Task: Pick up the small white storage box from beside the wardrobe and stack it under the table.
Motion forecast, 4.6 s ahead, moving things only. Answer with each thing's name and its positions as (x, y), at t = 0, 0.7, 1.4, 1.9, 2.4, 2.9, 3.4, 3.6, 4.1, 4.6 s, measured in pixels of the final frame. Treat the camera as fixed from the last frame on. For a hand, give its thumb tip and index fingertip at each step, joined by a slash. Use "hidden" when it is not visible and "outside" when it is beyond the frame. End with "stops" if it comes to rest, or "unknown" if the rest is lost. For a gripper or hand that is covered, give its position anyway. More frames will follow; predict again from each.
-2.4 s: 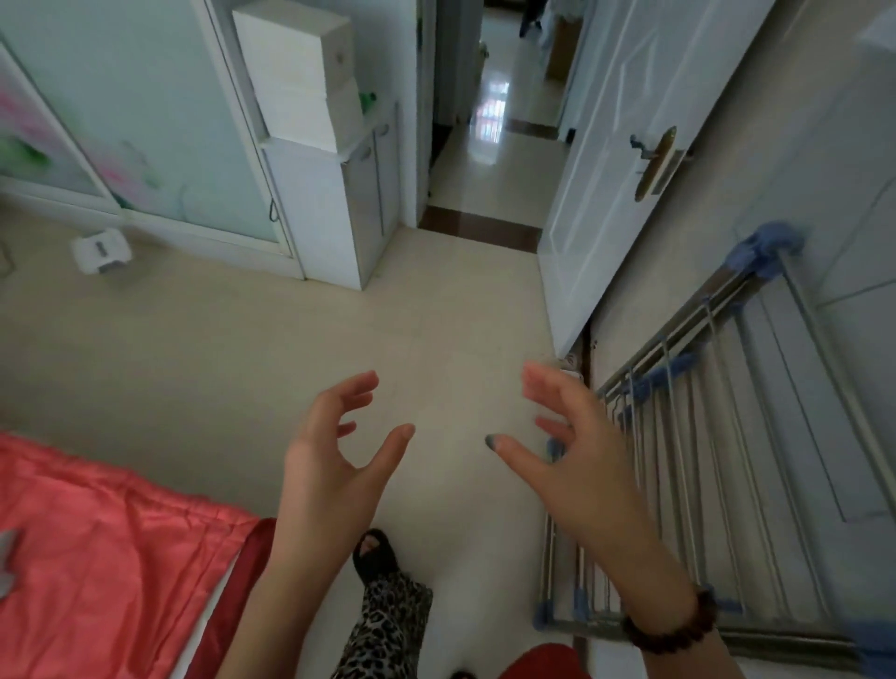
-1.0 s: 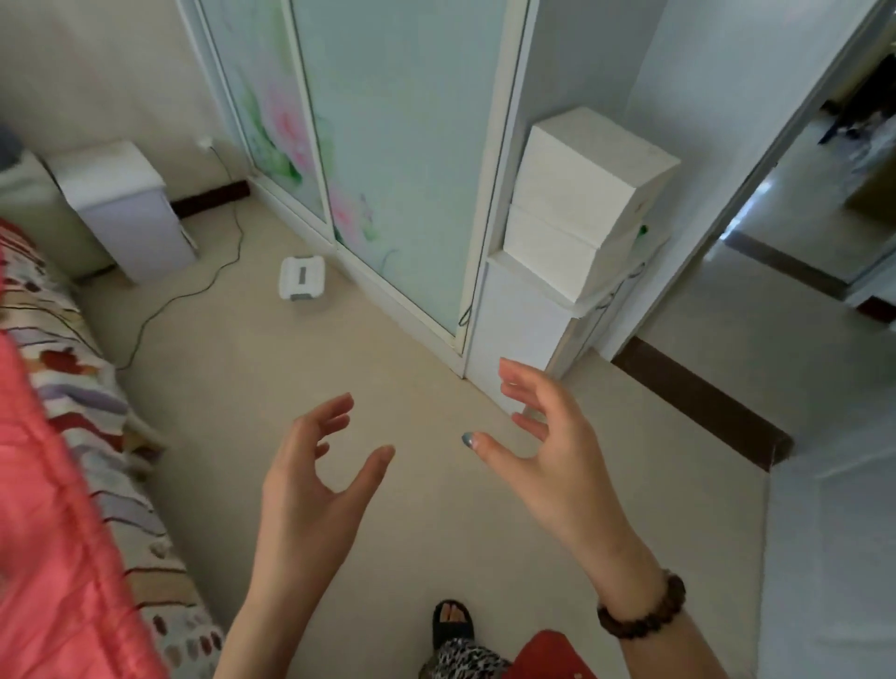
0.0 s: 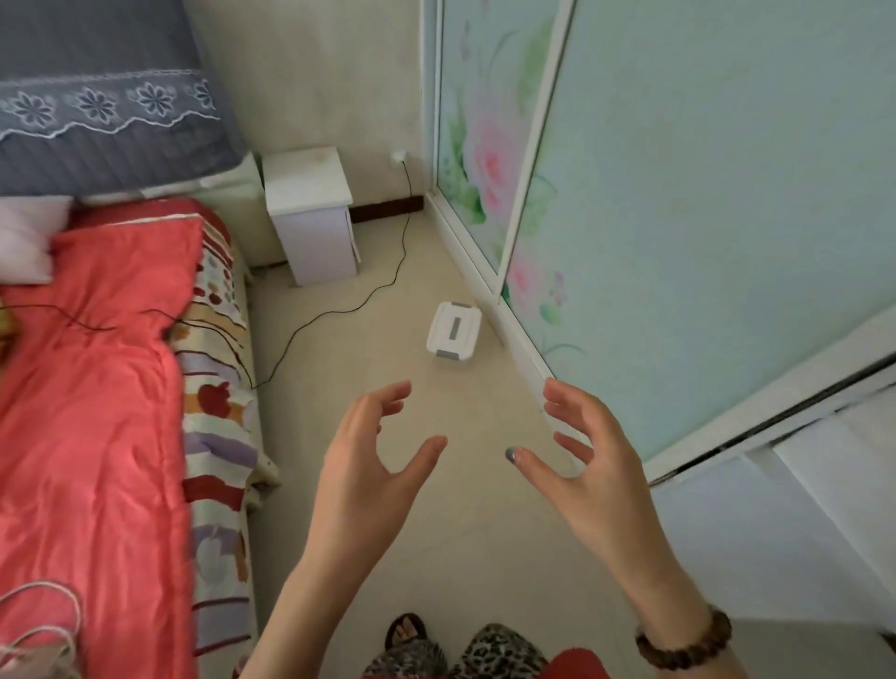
left hand: (441, 439)/(411, 386) (445, 211)/(424, 184) (439, 125)/(424, 107) (431, 131)/(420, 118) (433, 204)/(421, 199) (438, 260)/(428, 254) (441, 292)/(431, 289) (441, 304)/(432, 301) (444, 322)/(426, 319) (447, 325)/(431, 326)
right hand: (510, 457)/(542, 385) (493, 216)/(507, 175) (477, 140)/(489, 112) (469, 138)/(481, 114) (470, 219)/(484, 211) (468, 259)/(486, 250) (467, 292)/(483, 286) (466, 303)/(482, 297) (464, 326)/(481, 321) (460, 329)/(476, 323)

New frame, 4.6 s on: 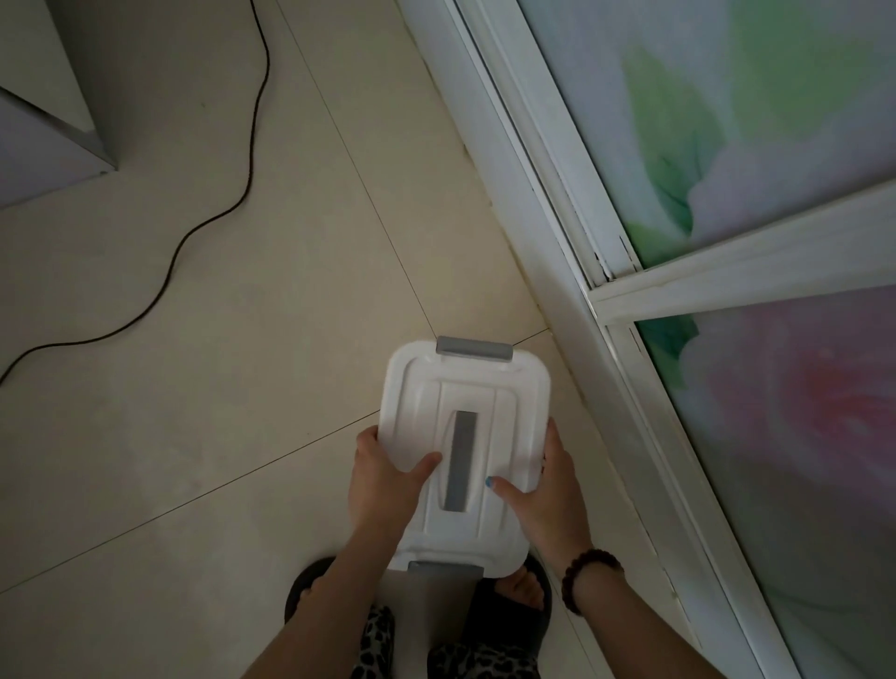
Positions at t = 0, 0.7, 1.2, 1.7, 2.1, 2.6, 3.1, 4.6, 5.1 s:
small white storage box with gray handle and latches: (461, 459) (472, 506) hidden hidden hidden hidden hidden hidden hidden
left hand: (436, 450)/(381, 431) (412, 493)/(289, 417) unknown
right hand: (486, 478)/(535, 419) (542, 548)/(678, 408) unknown

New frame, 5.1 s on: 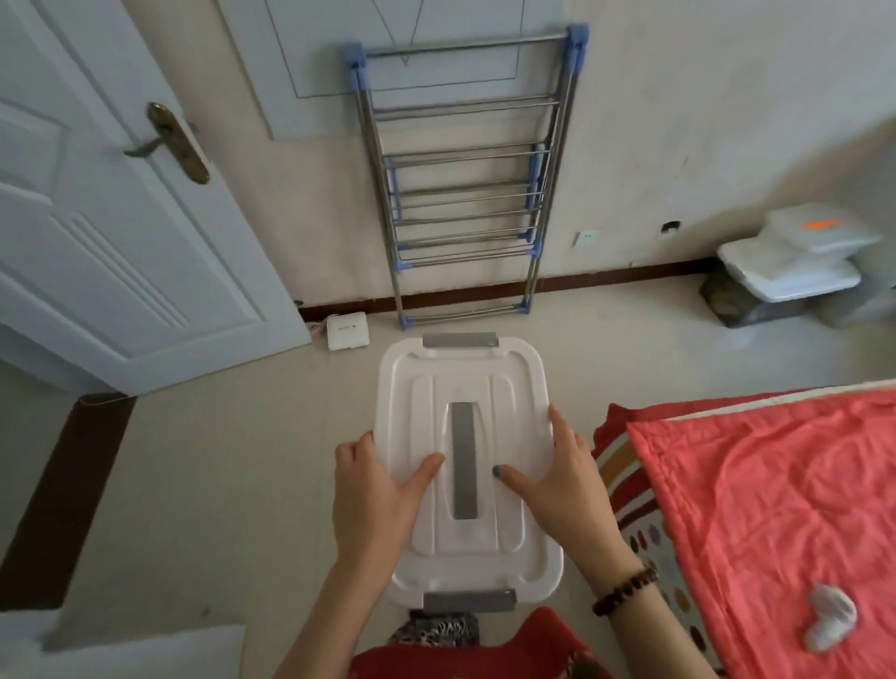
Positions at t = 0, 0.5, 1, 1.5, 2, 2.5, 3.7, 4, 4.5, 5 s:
small white storage box with gray handle and latches: (465, 463) (536, 309) (622, 216) (649, 161) (677, 118) (765, 112) outside outside outside (889, 171)
left hand: (439, 454)/(386, 444) (520, 296)/(477, 288) (608, 206)/(566, 205) (637, 151)/(603, 150) (672, 106)/(646, 106) (759, 101)/(733, 100) outside/(884, 94) outside/(884, 109) outside/(878, 139) (883, 167)/(862, 165)
right hand: (496, 465)/(553, 400) (560, 317)/(612, 285) (644, 221)/(685, 197) (666, 167)/(710, 155) (690, 130)/(741, 129) (774, 126)/(828, 129) outside outside outside (893, 181)/outside

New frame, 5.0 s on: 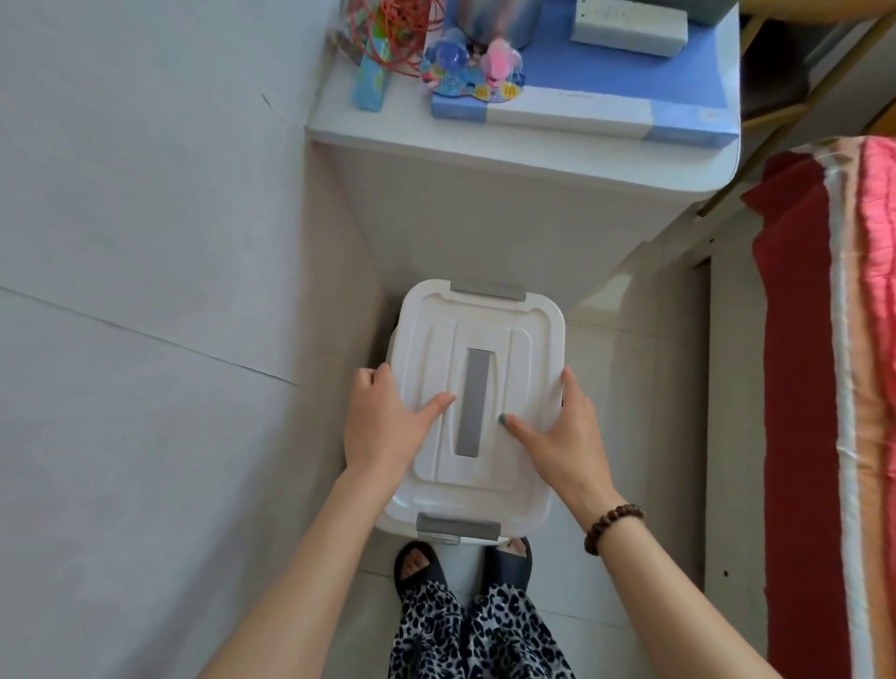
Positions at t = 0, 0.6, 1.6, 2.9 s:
small white storage box with gray handle and latches: (473, 403) (468, 401) (452, 392) (452, 392)
left hand: (450, 390)/(401, 391) (448, 390)/(406, 389) (380, 358)/(358, 359) (322, 458)/(354, 470)
right hand: (503, 414)/(553, 369) (493, 410)/(544, 366) (510, 392)/(547, 371) (522, 465)/(493, 473)

